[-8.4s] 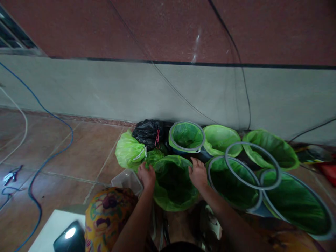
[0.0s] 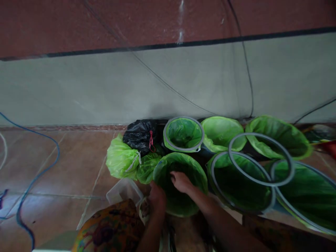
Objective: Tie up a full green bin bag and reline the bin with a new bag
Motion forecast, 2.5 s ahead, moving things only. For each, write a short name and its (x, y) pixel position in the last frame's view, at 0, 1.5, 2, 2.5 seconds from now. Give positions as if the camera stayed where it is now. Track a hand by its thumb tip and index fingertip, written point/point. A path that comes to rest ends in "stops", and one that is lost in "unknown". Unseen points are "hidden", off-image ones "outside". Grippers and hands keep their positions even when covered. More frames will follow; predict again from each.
green bin liner: (180, 183) (181, 192) stops
gray plastic bin rim ring: (260, 159) (182, 185) (181, 188) (178, 185)
right hand: (176, 174)/(174, 171) (186, 212)/(181, 209) (184, 214)/(180, 213) (194, 177)/(192, 164)

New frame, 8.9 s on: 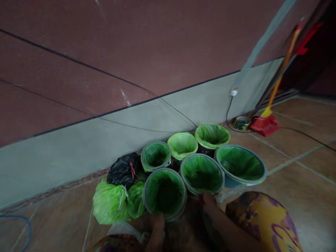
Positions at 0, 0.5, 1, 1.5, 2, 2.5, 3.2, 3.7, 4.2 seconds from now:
blue plastic bin: hidden (167, 199) (175, 206) (175, 206) (175, 206) (175, 206) (173, 227) (164, 212) (164, 220)
green bin liner: hidden (167, 194) (170, 197) (170, 197) (170, 197) (170, 197) (162, 200) (148, 193) (146, 200)
gray plastic bin rim ring: hidden (167, 196) (170, 198) (170, 198) (170, 198) (170, 198) (162, 201) (148, 194) (147, 201)

